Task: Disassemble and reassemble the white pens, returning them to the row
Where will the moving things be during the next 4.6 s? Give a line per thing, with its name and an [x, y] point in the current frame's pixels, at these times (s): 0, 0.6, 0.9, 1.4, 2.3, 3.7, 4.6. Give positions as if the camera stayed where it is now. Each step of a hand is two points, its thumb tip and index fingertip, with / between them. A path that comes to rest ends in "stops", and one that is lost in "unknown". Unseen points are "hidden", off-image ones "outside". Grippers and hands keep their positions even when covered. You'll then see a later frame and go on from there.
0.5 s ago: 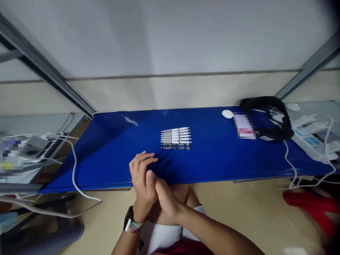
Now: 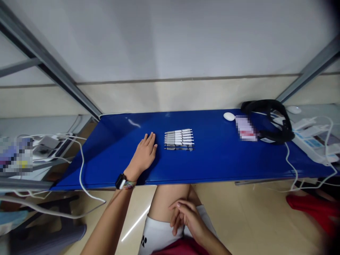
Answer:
row of white and dark pens: [179, 140] [179, 140] [179, 140] [179, 140] [179, 139] [178, 142] [178, 146]
left hand: [156, 146]/[155, 135] [167, 210]/[178, 206] [182, 185]/[178, 165] [186, 180]/[187, 178] [166, 128]/[171, 128] [165, 128]/[172, 131] [162, 135]/[167, 137]
right hand: [177, 203]/[169, 211] [180, 198]/[172, 207] [179, 197]/[170, 207] [175, 207]/[172, 211] [189, 129]/[186, 124] [187, 131]/[183, 129] [184, 139]/[180, 139]

